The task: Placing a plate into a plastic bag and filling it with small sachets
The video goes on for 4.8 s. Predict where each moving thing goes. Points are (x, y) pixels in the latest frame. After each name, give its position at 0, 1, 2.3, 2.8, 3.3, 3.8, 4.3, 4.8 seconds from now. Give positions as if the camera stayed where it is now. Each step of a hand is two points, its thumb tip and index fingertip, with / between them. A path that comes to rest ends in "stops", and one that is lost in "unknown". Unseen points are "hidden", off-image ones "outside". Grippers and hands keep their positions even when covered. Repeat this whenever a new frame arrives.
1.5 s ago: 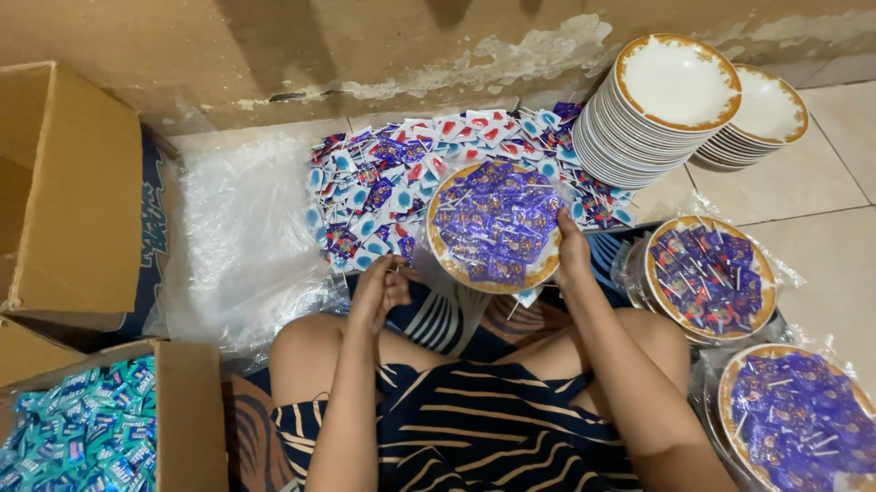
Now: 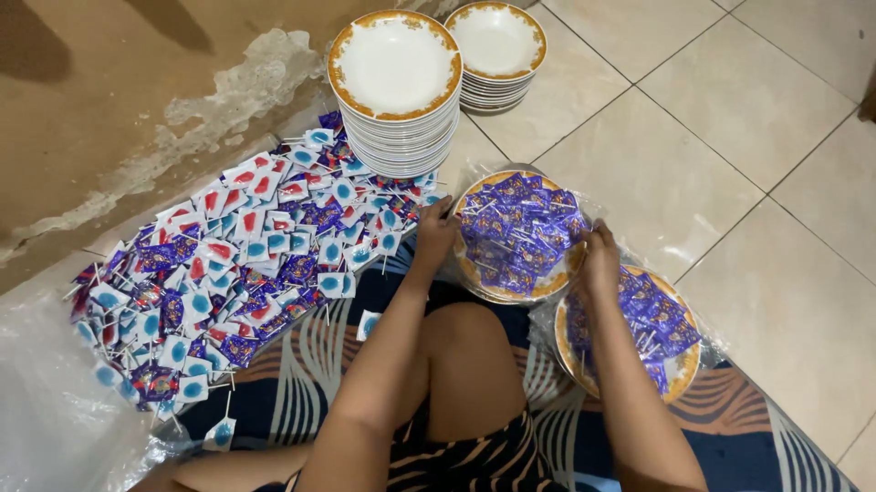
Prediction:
white plate with gold rim: (394, 66) (398, 64) (294, 359) (286, 365) stops
clear plastic bag: (62, 396) (62, 396) (62, 396) (62, 396) (136, 354) (276, 318) (280, 297) (262, 284)
left hand: (460, 219)/(450, 198) (368, 114)/(343, 95) (252, 385)/(251, 380) (156, 440)/(118, 430) (167, 422)/(170, 404) (212, 411)/(210, 377) (199, 383)/(185, 361) (221, 365)/(227, 361)
right hand: (587, 231)/(600, 221) (442, 93)/(479, 74) (318, 357)/(326, 318) (334, 352)/(336, 316) (332, 340)/(337, 302) (318, 281)/(328, 282) (336, 295)/(336, 283) (278, 325)/(283, 312)

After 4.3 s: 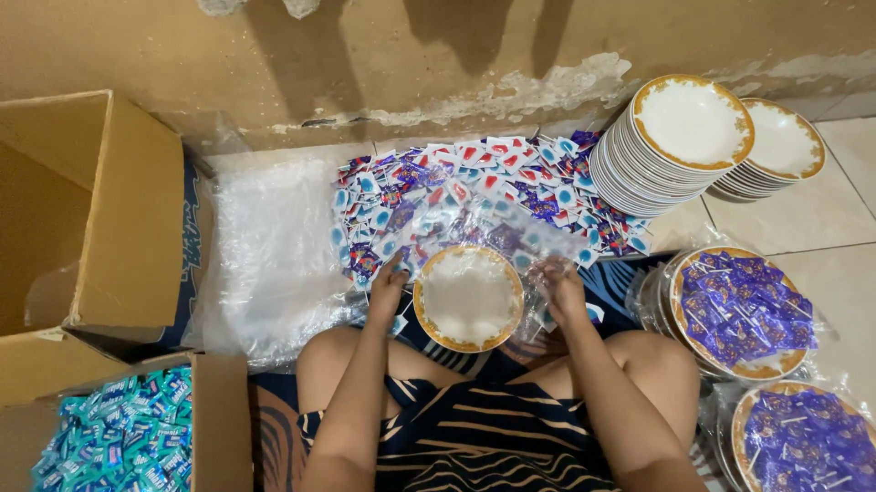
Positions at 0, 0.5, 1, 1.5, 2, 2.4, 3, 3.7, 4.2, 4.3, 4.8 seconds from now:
white plate with gold rim: (468, 298) (468, 298) (467, 298) (489, 345) (486, 332) (485, 308) (491, 286) (494, 284) (486, 290) stops
clear plastic bag: (472, 246) (464, 228) (459, 216) (457, 211) (461, 216) (464, 216) (468, 222) (468, 223) (478, 218) stops
left hand: (406, 273)/(401, 253) (441, 269)/(428, 270) (426, 259)/(433, 272) (420, 244)/(418, 253) (433, 258)/(432, 271) (436, 271)/(432, 277) (452, 285)/(445, 290) (454, 285)/(446, 291) (434, 257)/(431, 257) (428, 265)/(426, 264) (441, 280)/(428, 266)
right hand: (547, 267)/(551, 258) (488, 265)/(487, 258) (505, 293)/(515, 286) (516, 293)/(513, 290) (515, 287)/(515, 273) (528, 272)/(525, 266) (544, 268)/(544, 267) (544, 266)/(549, 262) (537, 269)/(546, 272) stops

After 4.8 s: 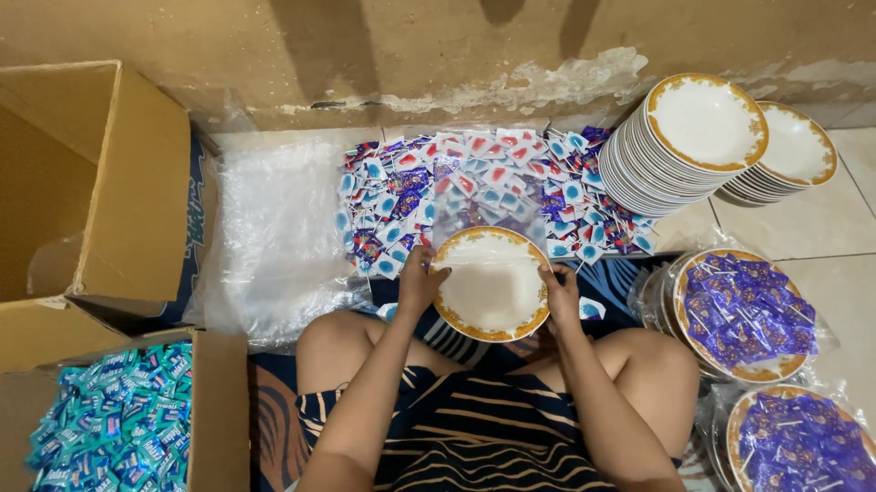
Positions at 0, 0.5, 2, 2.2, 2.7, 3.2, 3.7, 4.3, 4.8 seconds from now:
white plate with gold rim: (490, 283) (488, 288) (495, 266) (494, 262) (508, 243) (497, 245) (512, 220) (501, 224) (510, 214)
clear plastic bag: (489, 209) (480, 210) (482, 219) (483, 216) (493, 224) (493, 225) (509, 219) (498, 220) (509, 226)
left hand: (446, 270)/(433, 255) (425, 250)/(428, 245) (433, 269)/(427, 285) (433, 268)/(429, 283) (457, 275)/(451, 289) (446, 267)/(447, 265) (463, 296)/(468, 287) (474, 280)/(482, 258) (471, 290)/(474, 286)
right hand: (543, 264)/(552, 266) (540, 266)/(542, 260) (554, 260)/(558, 256) (554, 260)/(558, 256) (557, 262)/(557, 262) (518, 273)/(521, 267) (510, 254)/(517, 248) (532, 244)/(520, 242) (496, 241)/(506, 235)

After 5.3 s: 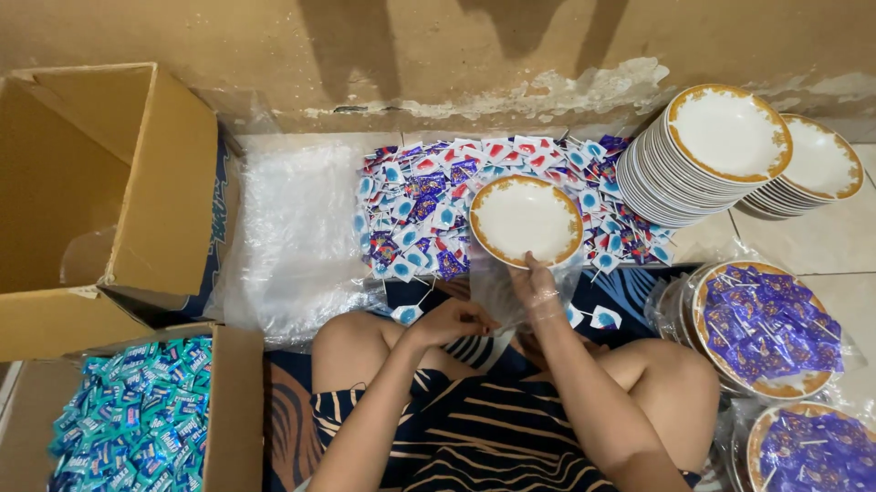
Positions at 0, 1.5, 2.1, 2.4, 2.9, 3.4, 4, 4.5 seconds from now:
white plate with gold rim: (526, 221) (493, 270) (491, 275) (492, 276) (491, 276) (494, 275) (490, 274) (487, 273)
clear plastic bag: (524, 243) (494, 278) (491, 285) (491, 284) (491, 283) (495, 283) (491, 282) (486, 281)
left hand: (487, 328)/(496, 328) (462, 289)/(463, 288) (439, 291)/(446, 293) (443, 301)/(448, 290) (473, 326)/(461, 286) (450, 320)/(458, 306) (432, 308)/(438, 305) (438, 300)/(442, 292)
right hand: (529, 246)/(532, 241) (550, 294)/(548, 294) (528, 298)/(531, 307) (542, 292)/(542, 304) (537, 288)/(530, 275) (558, 296)/(559, 289) (547, 295)/(542, 293) (543, 300)/(539, 299)

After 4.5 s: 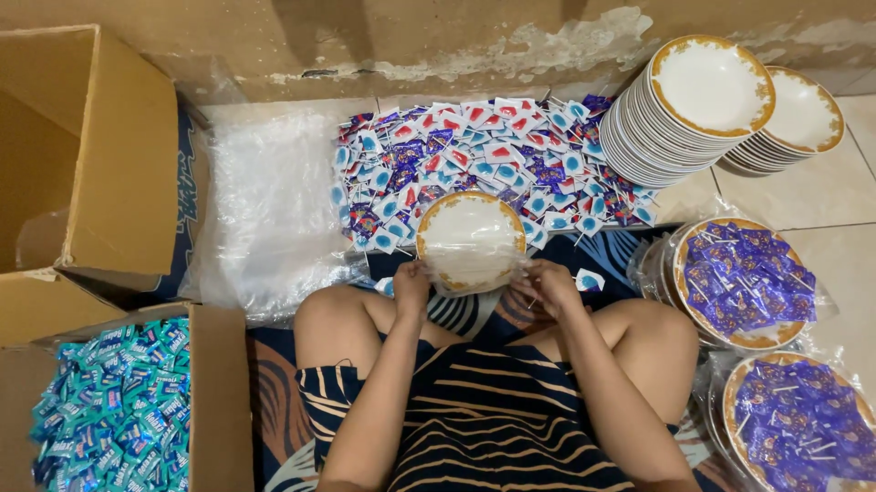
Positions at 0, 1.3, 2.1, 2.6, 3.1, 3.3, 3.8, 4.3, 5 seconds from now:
left hand: (423, 271)/(427, 263) (455, 276)/(428, 266) (425, 283)/(425, 274) (440, 262)/(434, 270) (414, 254)/(417, 259) (433, 251)/(424, 261) (443, 258)/(431, 248) (403, 288)/(399, 283) (393, 270)/(388, 261)
right hand: (528, 266)/(524, 265) (504, 268)/(514, 260) (513, 253)/(511, 260) (519, 266)/(528, 276) (511, 261)/(511, 266) (500, 267)/(517, 258) (525, 271)/(531, 245) (531, 278)/(537, 278) (513, 299)/(503, 291)

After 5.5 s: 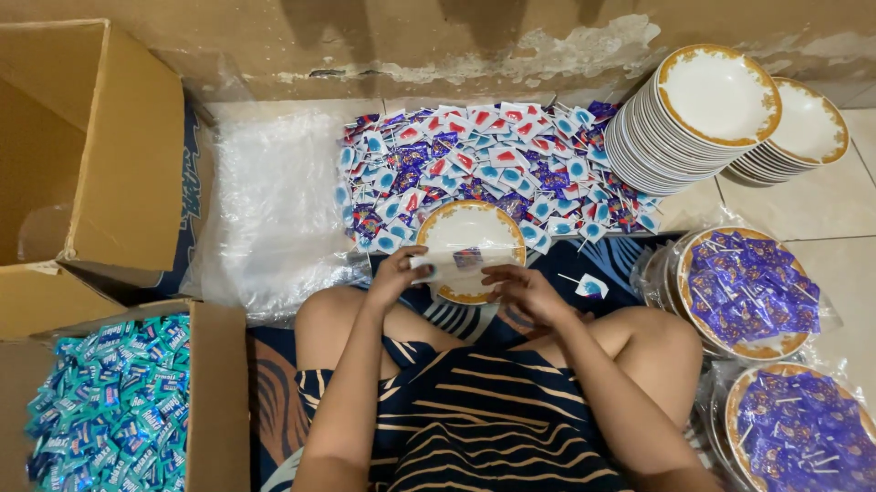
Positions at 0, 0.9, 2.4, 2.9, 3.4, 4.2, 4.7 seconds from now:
purple lollipop sachet: hidden (459, 296) (484, 283) (457, 231) stops
purple lollipop sachet: hidden hidden hidden hidden hidden (469, 296) (472, 264)
white and blue lollipop sachet: hidden hidden hidden (388, 240) (422, 251) (395, 234) (395, 234)
left hand: (432, 269)/(427, 248) (410, 259)/(411, 258) (408, 274)/(386, 259) (380, 249)/(376, 248) (413, 254)/(410, 244) (408, 261)/(405, 257) (405, 270)/(399, 245)
right hand: (495, 291)/(483, 270) (485, 299)/(482, 299) (487, 287)/(481, 284) (468, 297)/(470, 281) (450, 290)/(460, 276) (486, 302)/(485, 294) (458, 305)/(460, 281)

